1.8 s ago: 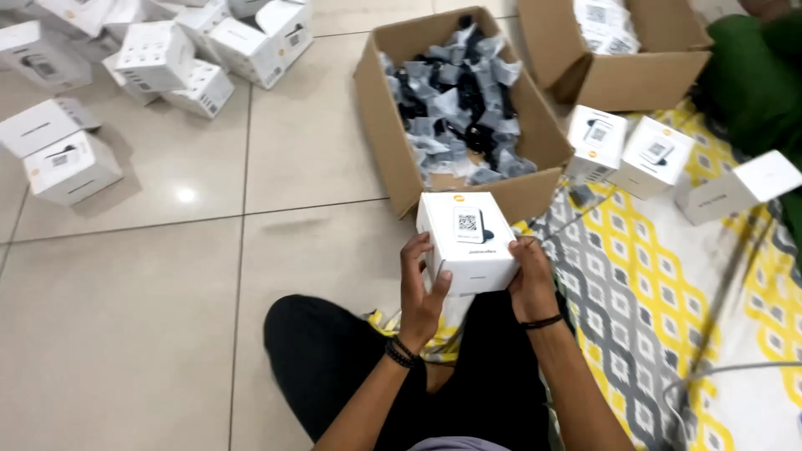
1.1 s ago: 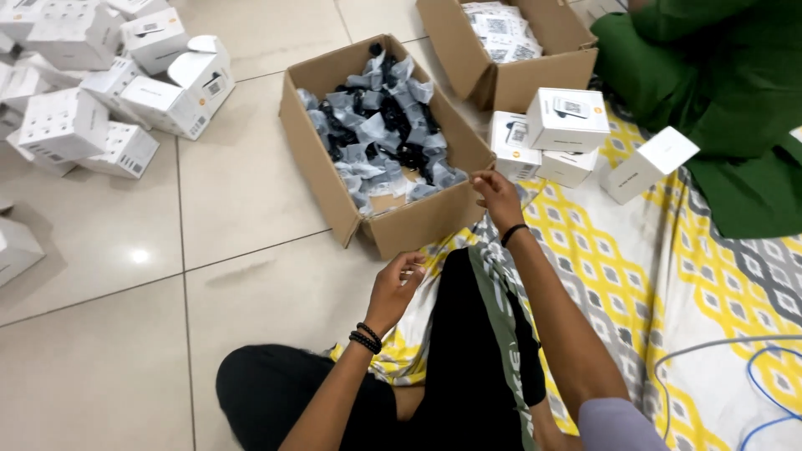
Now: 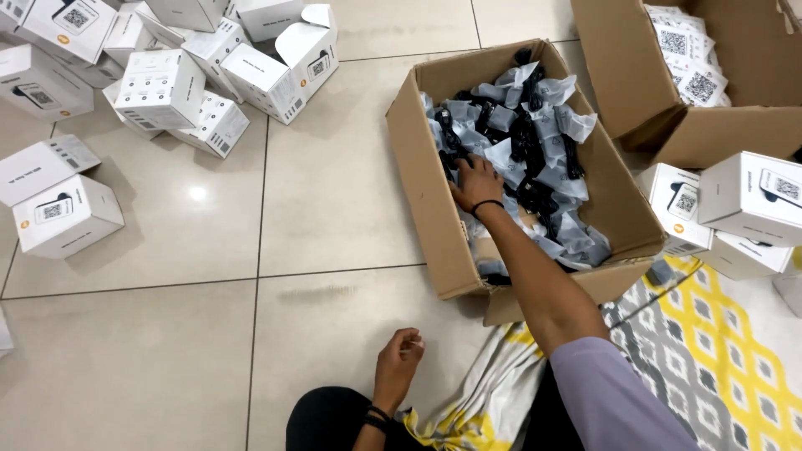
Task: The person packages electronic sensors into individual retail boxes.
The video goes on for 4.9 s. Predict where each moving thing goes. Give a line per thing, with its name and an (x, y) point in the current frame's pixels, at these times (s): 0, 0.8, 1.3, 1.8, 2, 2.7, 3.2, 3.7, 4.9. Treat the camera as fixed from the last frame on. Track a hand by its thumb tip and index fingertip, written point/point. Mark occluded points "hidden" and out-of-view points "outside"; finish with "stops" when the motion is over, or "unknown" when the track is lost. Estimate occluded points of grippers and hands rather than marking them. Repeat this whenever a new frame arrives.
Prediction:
white retail box: hidden (84, 372) (84, 372) (124, 359) (170, 360) (279, 313) (413, 311) (423, 333) (412, 361)
coiled black cable: hidden (501, 213) (312, 253) (345, 332) (411, 337) (400, 349) (486, 372) (431, 380) (454, 400)
left hand: (422, 342)/(418, 334) (410, 345)/(407, 332) (165, 348)/(125, 339) (219, 348)/(179, 332) (278, 360)/(252, 335) (265, 315)/(250, 318) (391, 351)/(376, 350) (396, 375)/(401, 365) (397, 387)/(369, 365)
right hand: (447, 185)/(456, 161) (493, 222)/(491, 219) (309, 283)/(321, 277) (337, 362)/(346, 357) (403, 363)/(412, 359) (388, 377)/(393, 373) (477, 387)/(500, 389) (453, 400)/(437, 360) (456, 416)/(455, 396)

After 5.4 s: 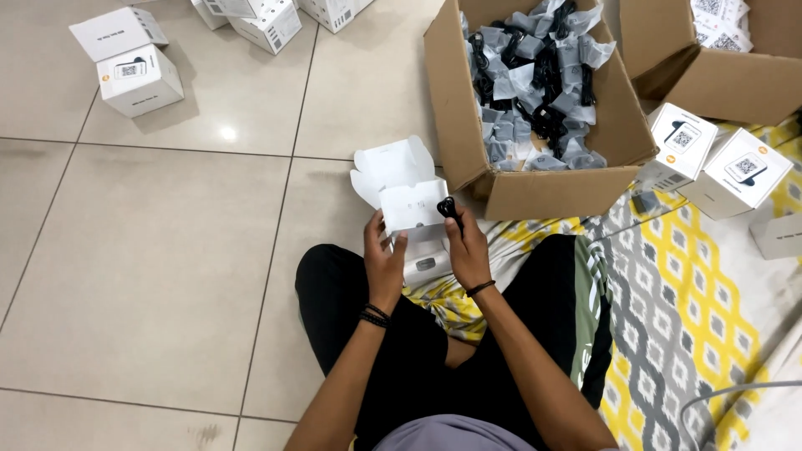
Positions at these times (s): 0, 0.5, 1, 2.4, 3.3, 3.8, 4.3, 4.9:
white retail box: (411, 238) (412, 228) (412, 228) (433, 211) (420, 220) (416, 222) (412, 217) (408, 216)
coiled black cable: (451, 214) (421, 260) (404, 237) (433, 217) (419, 230) (421, 232) (406, 230) (403, 229)
white cardboard insert: (414, 209) (335, 214) (346, 224) (308, 210) stops
adapter in translucent bag: hidden hidden hidden hidden (419, 272) (429, 256) (418, 228) (416, 225)
left hand: (407, 235)/(382, 215) (310, 217)/(306, 210) (324, 228)/(300, 212) (432, 215)/(426, 197) (403, 255)/(410, 263) (408, 240)/(408, 232) (401, 240)/(403, 220) (398, 240)/(401, 218)
right hand: (447, 220)/(446, 211) (433, 263)/(425, 245) (419, 237)/(409, 224) (511, 148)/(514, 131) (429, 298)/(429, 266) (433, 266)/(438, 264) (420, 229)/(425, 234) (422, 221)/(423, 223)

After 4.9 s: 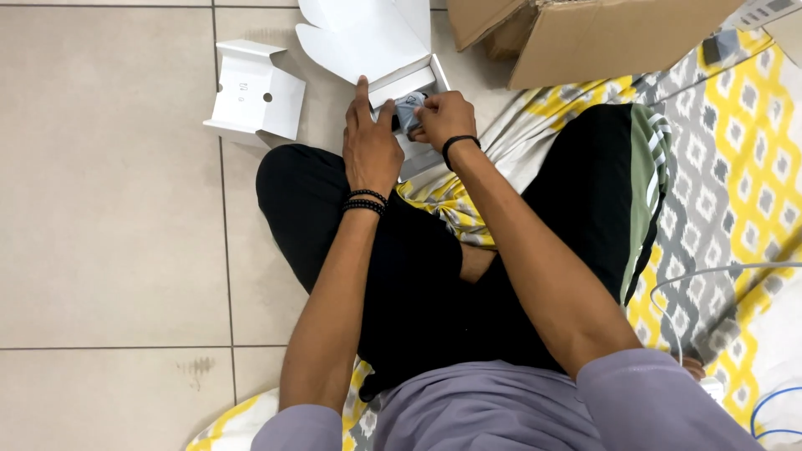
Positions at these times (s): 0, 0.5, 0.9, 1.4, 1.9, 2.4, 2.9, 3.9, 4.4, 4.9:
white retail box: (399, 100) (405, 103) (408, 107) (408, 107) (408, 107) (408, 107) (408, 107) (396, 117) (397, 116) (392, 106)
white cardboard insert: (257, 94) (257, 94) (257, 94) (263, 72) (274, 58) (276, 101) (271, 84) (404, 131) (414, 124) (403, 122)
left hand: (387, 136)/(389, 104) (388, 135)/(390, 102) (294, 144)/(257, 108) (252, 117)/(245, 107) (300, 119)/(253, 94) (289, 121)/(234, 117) (269, 115)/(225, 97) (382, 149)/(362, 119) (447, 135)/(449, 66) (443, 132)/(435, 85)
right hand: (417, 107)/(419, 109) (427, 114)/(428, 89) (315, 102)/(307, 72) (260, 101)/(254, 59) (288, 41)/outside (302, 89)/(307, 49) (297, 95)/(309, 60) (431, 157)/(452, 89) (443, 161)/(455, 118) (449, 155)/(459, 150)

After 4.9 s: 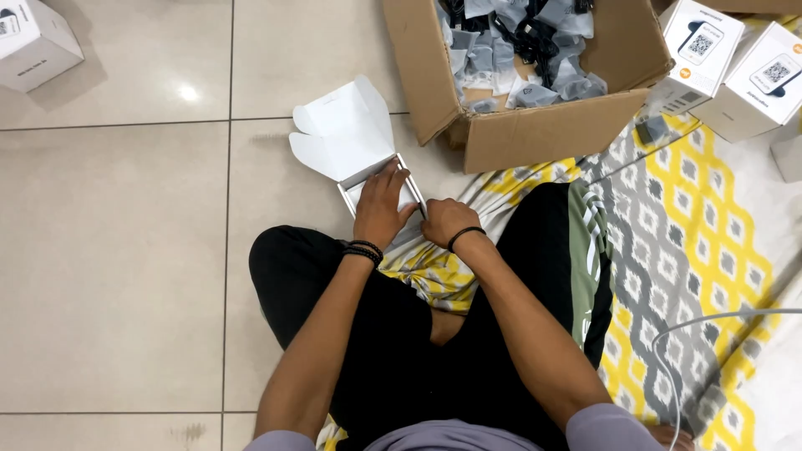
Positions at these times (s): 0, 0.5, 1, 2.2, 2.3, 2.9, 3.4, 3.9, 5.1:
white retail box: (376, 185) (376, 193) (391, 196) (407, 210) (408, 205) (414, 211) (407, 206) (581, 177) (760, 91)
left hand: (416, 207)/(405, 171) (385, 211)/(387, 193) (351, 196)/(323, 180) (386, 211)/(357, 193) (388, 207)/(363, 194) (349, 210)/(364, 193) (381, 225)/(365, 199) (603, 237)/(589, 162) (260, 366)/(239, 346)
right hand: (424, 225)/(434, 220) (424, 230)/(434, 228) (402, 197)/(422, 161) (422, 204)/(438, 182) (424, 204)/(437, 194) (471, 204)/(449, 186) (427, 216)/(443, 186) (659, 229)/(690, 207) (238, 362)/(234, 335)

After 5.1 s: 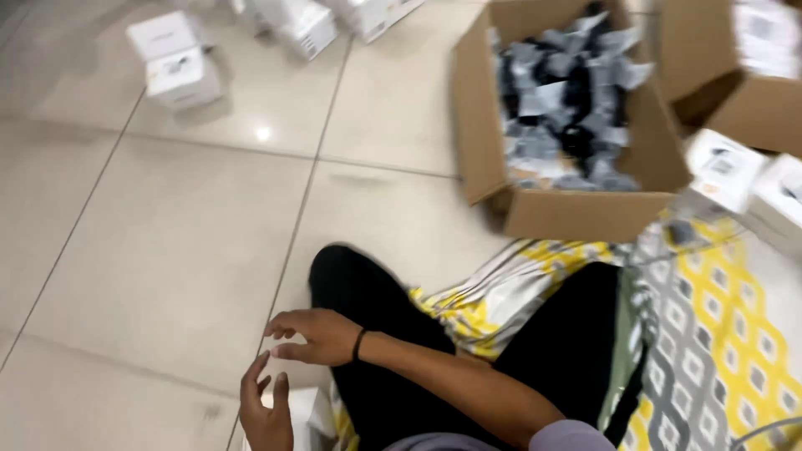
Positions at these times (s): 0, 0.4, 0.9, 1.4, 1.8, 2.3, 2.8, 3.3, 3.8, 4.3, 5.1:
white retail box: (305, 420) outside outside (385, 216) (411, 229) (408, 221) (424, 232) (409, 237) stops
white cardboard insert: hidden hidden hidden hidden hidden hidden hidden (414, 249) (415, 250) (348, 178) (337, 220)
left hand: (283, 373)/(266, 355) outside outside (358, 228)/(343, 202) (429, 290)/(428, 251) (407, 266)/(418, 238) (410, 262)/(430, 246) (414, 230)/(411, 224) (410, 257)/(405, 232) (347, 193)/(316, 167) (450, 180)/(447, 162)
right hand: (273, 355)/(270, 335) outside outside/(211, 427) (418, 239)/(434, 217) (435, 259)/(439, 256) (421, 289)/(426, 265) (425, 283)/(425, 264) (417, 291)/(413, 272) (415, 299)/(416, 284) (421, 296)/(423, 285) (534, 186)/(543, 174)

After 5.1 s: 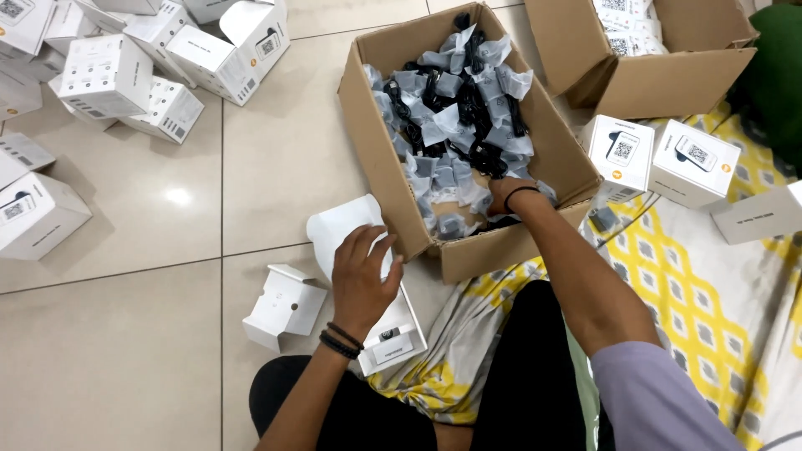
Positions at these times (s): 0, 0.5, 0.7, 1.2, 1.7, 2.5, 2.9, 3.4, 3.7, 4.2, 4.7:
white retail box: (376, 313) (376, 313) (376, 313) (376, 313) (376, 313) (376, 313) (368, 299) (362, 295) (364, 297) (354, 312) (354, 312)
white cardboard insert: (286, 308) (286, 308) (286, 308) (286, 308) (286, 308) (286, 308) (286, 308) (286, 308) (286, 308) (282, 302) (352, 315)
adapter in translucent bag: hidden (531, 179) (564, 214) (491, 265) (420, 312) (400, 341) (380, 322) (375, 295) (376, 296) (377, 297) hidden
coiled black cable: hidden hidden hidden (438, 212) (378, 324) (373, 321) (361, 322) hidden hidden hidden hidden
left hand: (395, 259)/(388, 238) (493, 165)/(495, 161) (495, 169)/(501, 165) (424, 210)/(418, 210) (362, 330)/(360, 321) (385, 342)/(388, 343) (356, 334)/(353, 319) (358, 335)/(348, 304) (362, 339)/(353, 308) (269, 324)/(268, 313) (320, 336)/(315, 309)
right hand: (490, 213)/(497, 196) (543, 196)/(555, 168) (590, 231)/(581, 208) (508, 290)/(507, 264) (436, 327)/(435, 308) (400, 372)/(395, 331) (382, 318)/(382, 319) (374, 289)/(377, 296) (378, 304)/(376, 296) (300, 286)/(297, 261) (379, 309)/(377, 282)

